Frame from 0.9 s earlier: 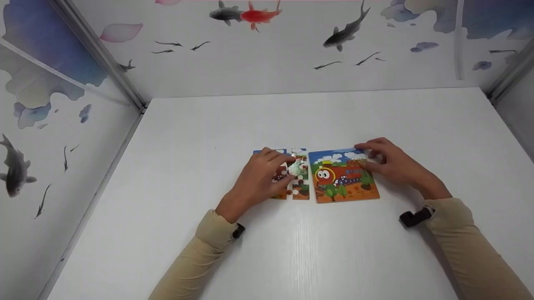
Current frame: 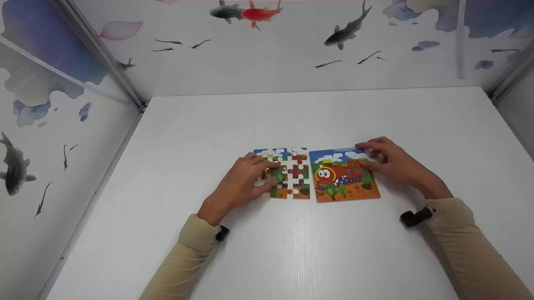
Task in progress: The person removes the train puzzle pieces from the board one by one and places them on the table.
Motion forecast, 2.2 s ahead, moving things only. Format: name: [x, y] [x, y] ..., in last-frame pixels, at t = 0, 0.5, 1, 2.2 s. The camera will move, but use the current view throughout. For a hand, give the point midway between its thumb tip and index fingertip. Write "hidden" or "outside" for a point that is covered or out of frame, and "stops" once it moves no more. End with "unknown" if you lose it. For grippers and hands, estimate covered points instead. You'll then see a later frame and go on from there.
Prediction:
green cactus puzzle piece: [279, 175] [268, 183] [262, 186] [259, 190]
left hand: [282, 175] [271, 182] [265, 187] [263, 193]

